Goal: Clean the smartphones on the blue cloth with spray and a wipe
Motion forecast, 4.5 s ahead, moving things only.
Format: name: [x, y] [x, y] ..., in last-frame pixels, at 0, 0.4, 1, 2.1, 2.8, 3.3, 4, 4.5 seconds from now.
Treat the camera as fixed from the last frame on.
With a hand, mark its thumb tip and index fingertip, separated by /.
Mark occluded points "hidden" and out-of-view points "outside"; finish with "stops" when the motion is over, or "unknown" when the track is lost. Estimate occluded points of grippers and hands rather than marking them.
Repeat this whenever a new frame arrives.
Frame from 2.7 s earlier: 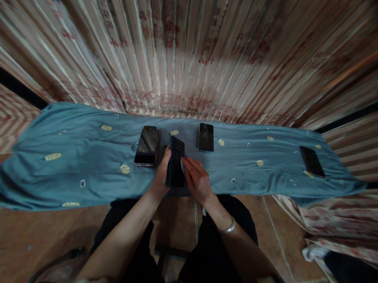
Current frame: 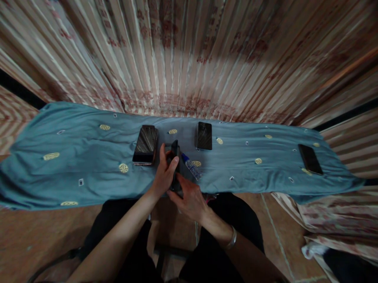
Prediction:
dark blue-backed smartphone: [175, 164] [174, 166] [172, 166] [171, 161] [176, 162] [182, 158] [183, 152] [183, 151]
white wipe: [185, 190] [187, 196] [188, 192] [188, 183] [211, 189] [201, 188] [197, 182] [197, 182]
left hand: [176, 157]/[164, 143] [166, 158]/[162, 149] [162, 177]/[160, 161] [167, 171]/[165, 165] [170, 172]/[164, 164] [175, 168]/[171, 159] [180, 173]/[174, 152] [181, 172]/[171, 152]
right hand: [167, 192]/[170, 173] [178, 180]/[175, 178] [178, 177]/[183, 178] [181, 166]/[180, 177] [198, 174]/[193, 184] [192, 173]/[190, 188] [192, 168]/[190, 182] [192, 168]/[189, 181]

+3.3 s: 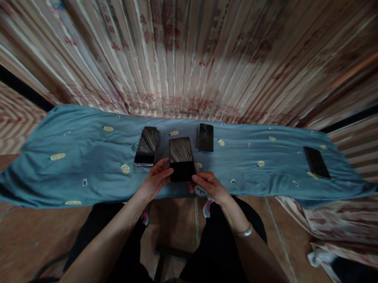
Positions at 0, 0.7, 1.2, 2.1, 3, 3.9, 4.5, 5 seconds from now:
dark blue-backed smartphone: [182, 160] [183, 154] [184, 153] [202, 146] [208, 140] [212, 136] [211, 136] [207, 135]
white wipe: [201, 190] [198, 184] [198, 184] hidden hidden [222, 155] [219, 149] hidden
left hand: [176, 170]/[172, 161] [180, 175]/[175, 154] [181, 174]/[172, 153] [199, 162]/[195, 150] [205, 158]/[200, 142] [211, 154]/[206, 137] [207, 152]/[203, 139] [204, 146]/[201, 136]

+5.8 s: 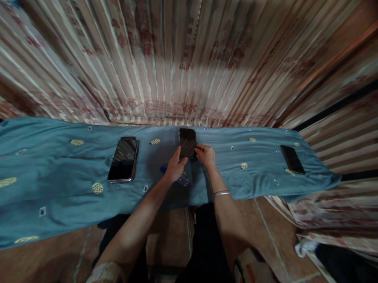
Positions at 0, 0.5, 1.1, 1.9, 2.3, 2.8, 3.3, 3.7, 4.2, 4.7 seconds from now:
white wipe: hidden hidden [178, 163] [164, 175] [146, 171] [143, 170] [149, 172] [149, 174] [145, 174] [144, 174]
clear spray bottle with blue cap: [180, 178] [180, 178] [180, 178] [180, 178] [171, 173] [175, 179] [166, 176] [166, 176] [165, 174] hidden
left hand: [187, 158]/[181, 145] [187, 157]/[183, 144] [180, 164]/[178, 158] [160, 172]/[161, 171] [146, 168]/[143, 166] [143, 169]/[142, 165] [151, 174]/[153, 165] [152, 175]/[154, 165] [140, 173]/[141, 167] [135, 169]/[139, 167]
right hand: [195, 149]/[193, 146] [197, 148]/[195, 145] [179, 154]/[176, 150] [166, 166]/[168, 156] [167, 177]/[165, 166] [168, 170]/[159, 162] [159, 181]/[151, 168] [159, 180]/[152, 169] [164, 178]/[162, 161] [152, 167]/[145, 170]

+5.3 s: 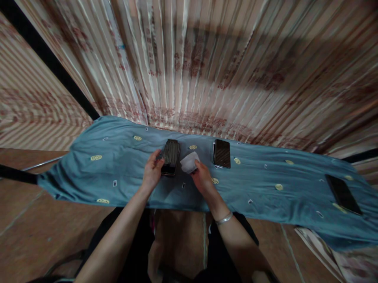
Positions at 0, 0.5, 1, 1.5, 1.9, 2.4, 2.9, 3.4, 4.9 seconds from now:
white wipe: [190, 163] [183, 160] [185, 160] [183, 162] [180, 164] [186, 156] [185, 154] [188, 154] [178, 167]
black smartphone with silver edge: [170, 156] [171, 157] [171, 157] [171, 158] [169, 158] [178, 171] [178, 176] [179, 174] [170, 158]
left hand: [164, 158]/[161, 151] [165, 159]/[165, 151] [166, 160]/[164, 151] [166, 155]/[168, 151] [162, 152]/[169, 150] [172, 157]/[182, 158] [173, 159]/[184, 162] [176, 166]/[183, 161] [163, 156]/[169, 152]
right hand: [193, 159]/[191, 159] [183, 160]/[181, 157] [185, 160]/[183, 156] [183, 163]/[181, 159] [182, 164]/[179, 161] [188, 163]/[184, 151] [183, 168]/[172, 159] [193, 163]/[188, 148] [180, 177]/[175, 161]

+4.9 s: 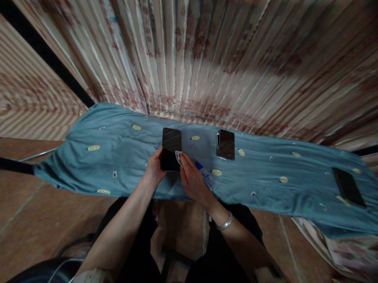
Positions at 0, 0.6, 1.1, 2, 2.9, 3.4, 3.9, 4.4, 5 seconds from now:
white wipe: [179, 158] [178, 162] [169, 165] [175, 158] [186, 148] [192, 145] [195, 146] [190, 150] [197, 148]
black smartphone with silver edge: [171, 149] [172, 151] [173, 152] [183, 155] [186, 166] [188, 168] [186, 164] [185, 161] [188, 164]
left hand: [163, 147]/[170, 142] [165, 147]/[173, 144] [166, 148]/[177, 145] [171, 146]/[180, 154] [182, 152]/[191, 154] [185, 154]/[195, 157] [180, 149]/[190, 148] [176, 146]/[188, 147] [182, 150]/[193, 150]
right hand: [181, 169]/[177, 152] [182, 167]/[175, 161] [172, 174]/[164, 168] [180, 166]/[172, 159] [191, 159]/[184, 147] [198, 156]/[191, 143] [200, 156]/[194, 144] [194, 162]/[188, 149] [201, 159]/[195, 146]

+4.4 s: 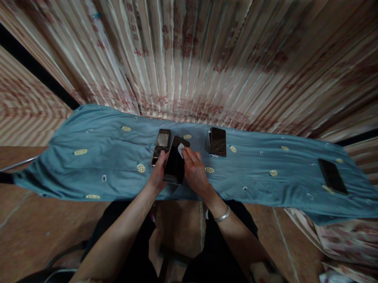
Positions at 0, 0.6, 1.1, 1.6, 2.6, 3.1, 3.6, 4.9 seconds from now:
white wipe: [181, 149] [188, 147] [185, 147] [169, 157] [166, 159] [175, 152] [164, 160] [179, 150]
black smartphone with silver edge: [176, 161] [179, 163] [181, 172] [172, 177] hidden hidden hidden [175, 171]
left hand: [166, 146]/[179, 146] [172, 150]/[184, 149] [178, 158]/[187, 161] [166, 161]/[175, 163] unknown
right hand: [186, 161]/[179, 149] [193, 158]/[186, 146] [191, 159]/[183, 147] [178, 169]/[168, 156] [176, 171]/[167, 156] [183, 164]/[176, 149] [176, 173]/[165, 158] [186, 164]/[177, 149]

